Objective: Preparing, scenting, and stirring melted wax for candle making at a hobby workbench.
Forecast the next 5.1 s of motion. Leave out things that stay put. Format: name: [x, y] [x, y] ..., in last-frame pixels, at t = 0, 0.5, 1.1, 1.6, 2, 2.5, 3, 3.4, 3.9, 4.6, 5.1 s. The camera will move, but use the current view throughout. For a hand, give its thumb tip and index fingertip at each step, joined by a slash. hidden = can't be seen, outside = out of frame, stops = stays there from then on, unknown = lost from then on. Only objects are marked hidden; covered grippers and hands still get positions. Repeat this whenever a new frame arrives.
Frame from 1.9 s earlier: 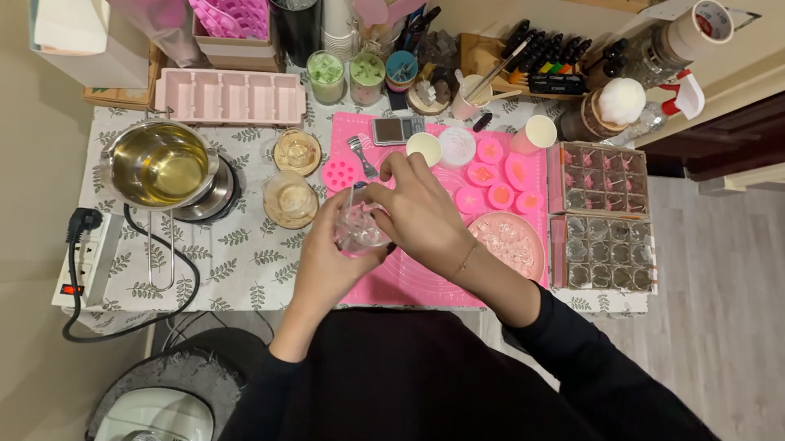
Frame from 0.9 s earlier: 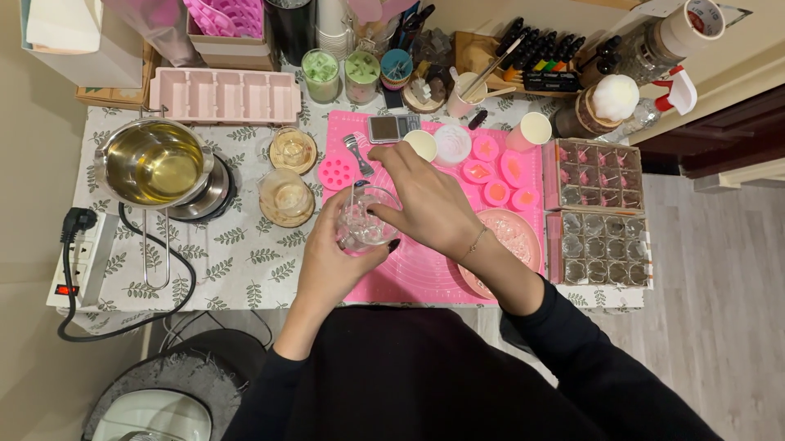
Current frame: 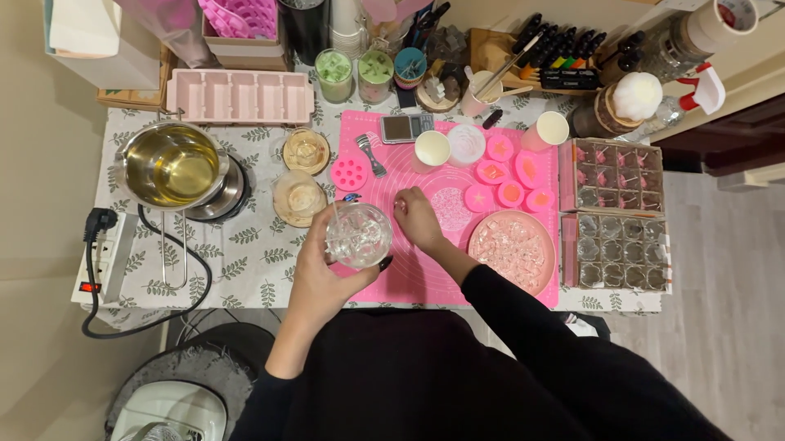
clear glass with wick and clear wax chunks: [358, 235] [360, 232] [366, 234] [371, 235] [372, 236] [371, 241] [373, 238] [382, 235] [410, 231] [380, 222] [377, 216]
left hand: [376, 267]/[343, 205] [378, 262]/[352, 209] [384, 266]/[361, 206] [387, 267]/[363, 203] [387, 270]/[364, 203] [393, 274]/[367, 206] [391, 269]/[366, 203] [404, 264]/[373, 202] [431, 255]/[402, 199] [400, 236]/[371, 203] [372, 233]/[354, 194]
right hand: [397, 207]/[396, 198] [423, 209]/[399, 192] [413, 218]/[380, 216] [415, 227]/[376, 222] [422, 222]/[382, 215] [389, 261]/[388, 244] [386, 277]/[371, 261] [412, 265]/[391, 242] [482, 230]/[481, 221] [393, 188]/[389, 176] [381, 176]/[377, 183]

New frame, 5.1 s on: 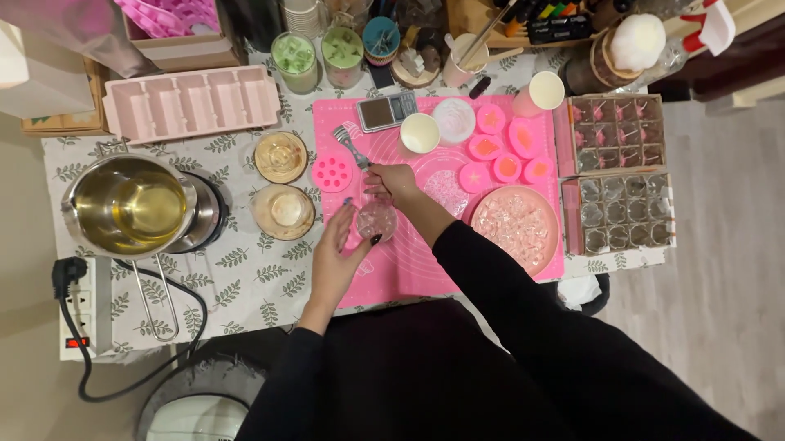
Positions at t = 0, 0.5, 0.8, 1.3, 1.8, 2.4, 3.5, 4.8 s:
metal wick centering bar: [351, 147] [354, 144] [359, 150] [416, 183] [412, 185] [392, 209] stops
left hand: [371, 242]/[348, 201] [376, 236]/[371, 228] [377, 235]/[368, 219] [370, 228]/[361, 226] [388, 223]/[384, 216] [395, 220]/[389, 213] [386, 227]/[377, 217] [377, 218]/[373, 211]
right hand: [371, 165]/[368, 173] [370, 161]/[367, 164] [377, 167]/[373, 169] [438, 201]/[432, 200] [437, 201]/[431, 200] [420, 217]/[413, 217] stops

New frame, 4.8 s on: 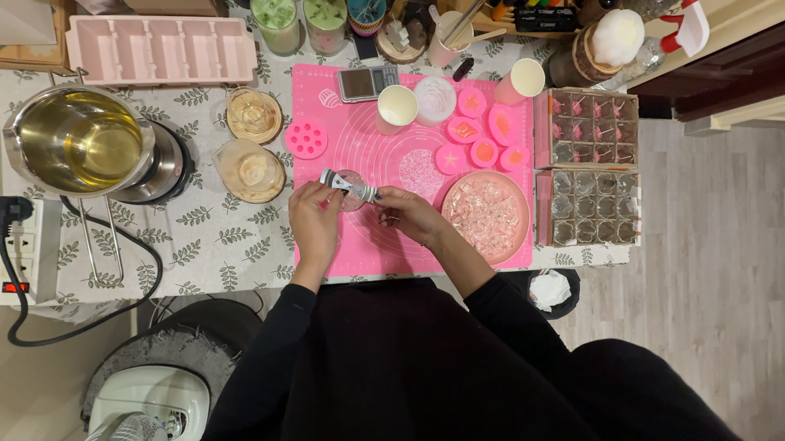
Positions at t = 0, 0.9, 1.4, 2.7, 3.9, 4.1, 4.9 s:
left hand: [340, 195]/[336, 188] [342, 202]/[320, 180] [317, 198]/[316, 182] [333, 217]/[329, 187] [338, 225]/[337, 198] [339, 227]/[337, 199] [344, 210]/[337, 190]
right hand: [380, 200]/[376, 198] [381, 195]/[378, 195] [378, 196]/[375, 198] [367, 206]/[363, 193] [365, 198]/[358, 186] [363, 196]/[357, 184] [364, 191]/[358, 184]

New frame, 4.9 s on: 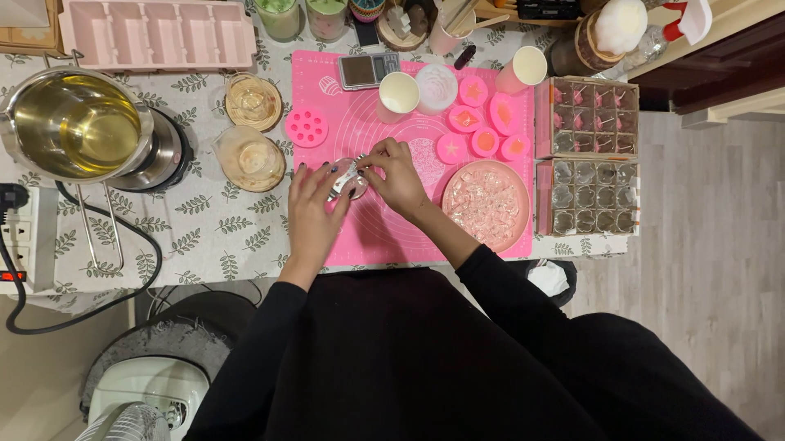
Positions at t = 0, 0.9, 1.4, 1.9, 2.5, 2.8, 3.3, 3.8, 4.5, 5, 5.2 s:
left hand: [346, 192]/[338, 171] [343, 187]/[340, 174] [343, 187]/[343, 173] [338, 202]/[319, 178] [312, 192]/[317, 201] [314, 190]/[320, 200] [312, 192]/[317, 201] [312, 195]/[313, 201] [282, 219]/[292, 218] [318, 246]/[296, 230] [312, 246]/[319, 240]
right hand: [365, 174]/[359, 166] [357, 174]/[358, 173] [357, 175]/[357, 174] [372, 179]/[365, 167] [335, 190]/[334, 173] [338, 187]/[339, 184] [374, 170]/[380, 151] [372, 162]/[373, 161] [402, 203]/[399, 204] [422, 216]/[416, 213] [419, 224]/[413, 220]

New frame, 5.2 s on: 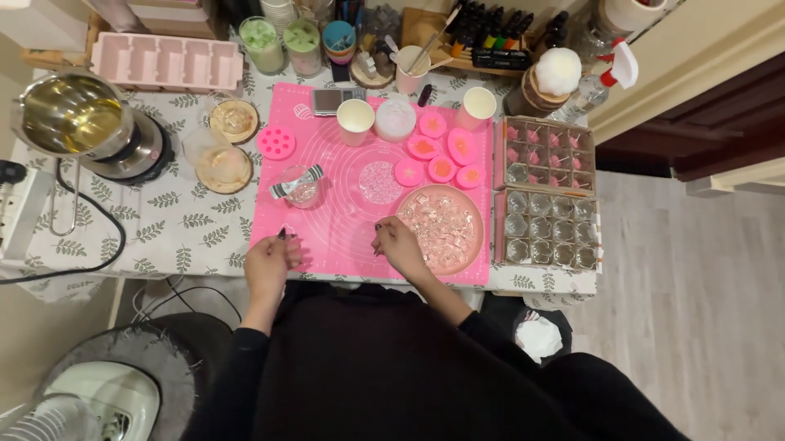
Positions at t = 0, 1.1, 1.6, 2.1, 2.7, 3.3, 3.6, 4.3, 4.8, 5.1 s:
left hand: [280, 239]/[289, 237] [200, 238]/[219, 239] [26, 189]/[55, 189] [48, 148]/outside [103, 202]/[107, 205] [95, 208]/[97, 202] [92, 209]/[92, 199] [111, 173]/[134, 169] [233, 144]/[237, 132] [286, 133]/[285, 115]
right hand: [381, 228]/[378, 226] [371, 240]/[369, 232] [344, 235]/[342, 243] [229, 164]/[225, 186] [170, 198]/[183, 180] [162, 198]/[178, 179] [160, 200]/[179, 179] [193, 199]/[191, 224] [356, 144]/[350, 141] [406, 146]/[403, 145]

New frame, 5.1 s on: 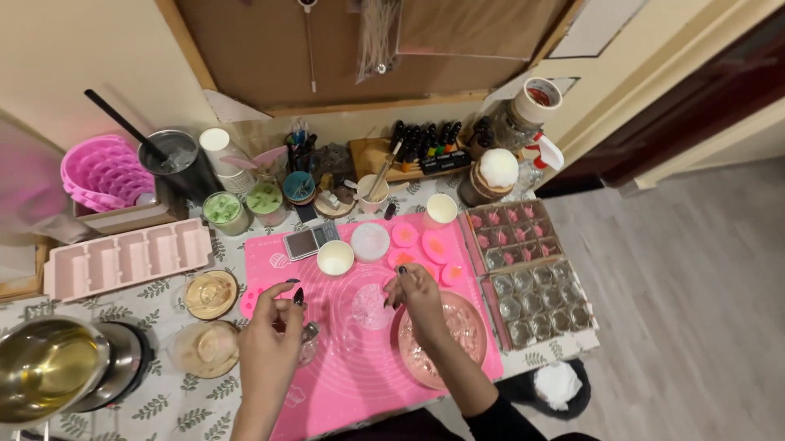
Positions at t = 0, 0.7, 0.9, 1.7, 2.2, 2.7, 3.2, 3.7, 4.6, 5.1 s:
clear plastic pipette: hidden hidden hidden [369, 193] [377, 202] [388, 214] [335, 247] [292, 262] [227, 326] [268, 295]
left hand: [293, 309]/[286, 289] [243, 342]/[224, 324] [248, 341]/[229, 323] [298, 290]/[270, 267] [315, 291]/[290, 267] [387, 210]/[395, 198] [336, 246]/[343, 238] [289, 257]/[297, 246] [236, 322]/[247, 311] [276, 295]/[286, 283]
right hand: [400, 271]/[396, 270] [328, 176]/[327, 181] [332, 206]/[330, 213] [374, 196]/[370, 188] [400, 182]/[399, 177] [431, 201]/[429, 199] [465, 131]/[458, 129] [379, 228]/[372, 233] [452, 189]/[448, 187] [442, 222]/[440, 207]

